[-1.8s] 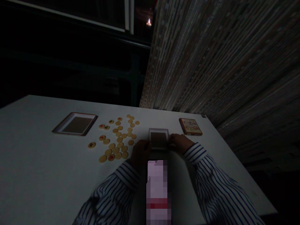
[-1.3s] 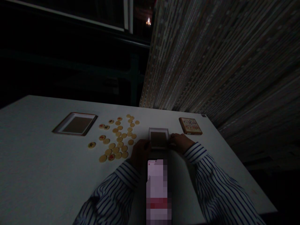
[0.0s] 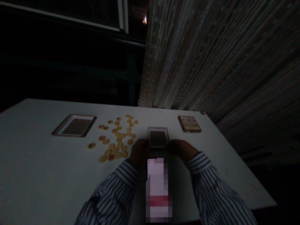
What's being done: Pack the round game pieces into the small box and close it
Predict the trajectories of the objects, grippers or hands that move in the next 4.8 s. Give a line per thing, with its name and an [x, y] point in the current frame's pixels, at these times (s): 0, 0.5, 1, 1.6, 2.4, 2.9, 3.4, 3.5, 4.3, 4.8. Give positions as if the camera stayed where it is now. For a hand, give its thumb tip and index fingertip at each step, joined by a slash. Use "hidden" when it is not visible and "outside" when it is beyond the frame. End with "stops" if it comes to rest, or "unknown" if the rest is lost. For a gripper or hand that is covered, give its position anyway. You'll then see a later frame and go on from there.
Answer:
round wooden game piece with dark character: [91, 146] [91, 146] [91, 146] [91, 146] [91, 147] [90, 147] [91, 147] [91, 147] [89, 142] [96, 142]
left hand: [149, 143]/[150, 141] [147, 142]/[148, 139] [145, 141]/[146, 138] [118, 140]/[118, 136] [85, 144]/[85, 140] [91, 146]/[89, 141] [92, 147]/[91, 141] [92, 147]/[91, 141] [92, 144]/[88, 138] [98, 145]/[95, 137]
right hand: [169, 147]/[168, 146] [173, 149]/[169, 142] [175, 144]/[170, 139] [155, 138]/[153, 137] [124, 143]/[126, 144] [113, 146]/[115, 146] [112, 147]/[114, 146] [112, 148]/[114, 146] [117, 146]/[116, 143] [124, 142]/[122, 138]

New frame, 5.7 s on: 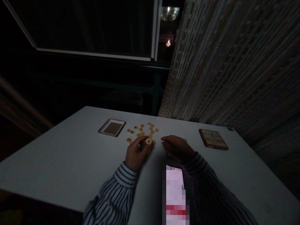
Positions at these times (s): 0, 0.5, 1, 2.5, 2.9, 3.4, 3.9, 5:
round wooden game piece with dark character: [149, 141] [163, 143] [172, 145] [171, 146] [171, 146] hidden hidden hidden
left hand: [150, 144]/[148, 137] [163, 146]/[162, 140] [172, 148]/[172, 142] [170, 146]/[169, 144] [170, 145]/[170, 144] [167, 147]/[168, 145] [168, 151]/[169, 147] [168, 151]/[170, 148]
right hand: [164, 143]/[161, 140] [172, 145]/[169, 144] [177, 147]/[173, 144] [173, 148]/[170, 148] [171, 148]/[172, 149] [181, 146]/[180, 144] [186, 154]/[183, 151] [182, 155]/[181, 155]

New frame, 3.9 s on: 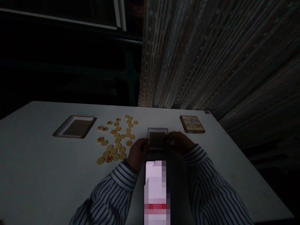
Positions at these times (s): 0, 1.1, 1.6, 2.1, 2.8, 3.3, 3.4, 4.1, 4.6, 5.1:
left hand: [147, 145]/[149, 140] [148, 144]/[150, 140] [148, 144]/[150, 140] [148, 144]/[150, 140] [148, 144]/[150, 141] [148, 145]/[150, 141] [148, 144]/[150, 140] [148, 146]/[150, 142] [148, 146]/[149, 141] [130, 147]/[130, 141]
right hand: [166, 144]/[164, 141] [163, 146]/[162, 145] [163, 143]/[163, 143] [163, 145]/[163, 145] [164, 145]/[162, 146] [166, 144]/[164, 144] [167, 143]/[165, 143] [171, 150]/[167, 145] [170, 149]/[168, 144] [172, 145]/[170, 141]

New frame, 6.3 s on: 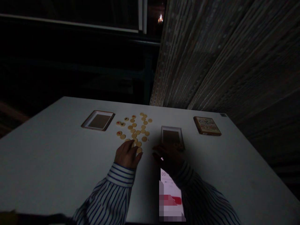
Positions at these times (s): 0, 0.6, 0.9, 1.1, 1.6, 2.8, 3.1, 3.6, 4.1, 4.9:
round wooden game piece with red character: [139, 150] [140, 149] [138, 147] [138, 146] [138, 143] [136, 146] hidden hidden hidden [129, 148]
left hand: [140, 153]/[138, 148] [140, 153]/[140, 146] [139, 150]/[138, 143] [138, 150]/[138, 143] [134, 145]/[135, 141] [132, 144]/[135, 142] [117, 142]/[119, 138] [115, 144]/[116, 140] [115, 144]/[116, 140] [127, 152]/[128, 144]
right hand: [155, 154]/[152, 151] [155, 154]/[152, 150] [155, 153]/[153, 150] [155, 153]/[153, 150] [155, 153]/[153, 150] [141, 148]/[141, 145] [144, 147]/[145, 146] [143, 149]/[144, 148] [134, 155]/[133, 150] [130, 146]/[133, 144]

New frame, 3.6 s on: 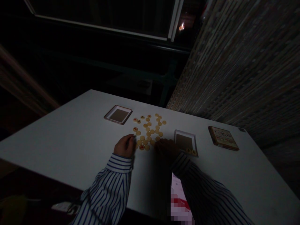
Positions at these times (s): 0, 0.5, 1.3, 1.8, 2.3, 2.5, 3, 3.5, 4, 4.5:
round wooden game piece with red character: hidden hidden [145, 144] [144, 144] [132, 136] [131, 137] [129, 139] [129, 139] [131, 140] [134, 140]
left hand: [133, 138]/[133, 135] [133, 138]/[133, 135] [143, 148]/[145, 140] [145, 147]/[145, 141] [134, 139]/[132, 134] [132, 138]/[131, 135] [130, 140]/[130, 137] [128, 141]/[129, 135] [130, 142]/[132, 136] [135, 143]/[135, 137]
right hand: [156, 148]/[157, 147] [148, 152]/[147, 148] [148, 143]/[149, 141] [146, 142]/[147, 142] [147, 140]/[147, 141] [148, 141]/[147, 141] [140, 146]/[139, 144] [136, 149]/[134, 146] [135, 140]/[135, 138] [136, 137]/[135, 137]

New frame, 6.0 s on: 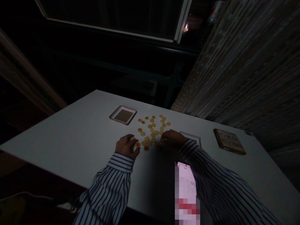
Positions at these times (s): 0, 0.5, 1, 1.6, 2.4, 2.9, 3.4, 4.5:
round wooden game piece with red character: [138, 145] [136, 142] [134, 139] [134, 139] [134, 139] [134, 139] hidden hidden
left hand: [138, 148]/[138, 141] [147, 131]/[148, 126] [151, 136]/[155, 131] [159, 137]/[159, 132] [159, 136]/[159, 131] [154, 132]/[154, 129] [147, 128]/[147, 126] [146, 128]/[146, 126]
right hand: [164, 141]/[162, 139] [164, 142]/[161, 141] [164, 137]/[163, 135] [160, 133]/[161, 134] [161, 137]/[159, 132] [161, 136]/[160, 133] [164, 134]/[162, 130] [161, 139]/[160, 137]

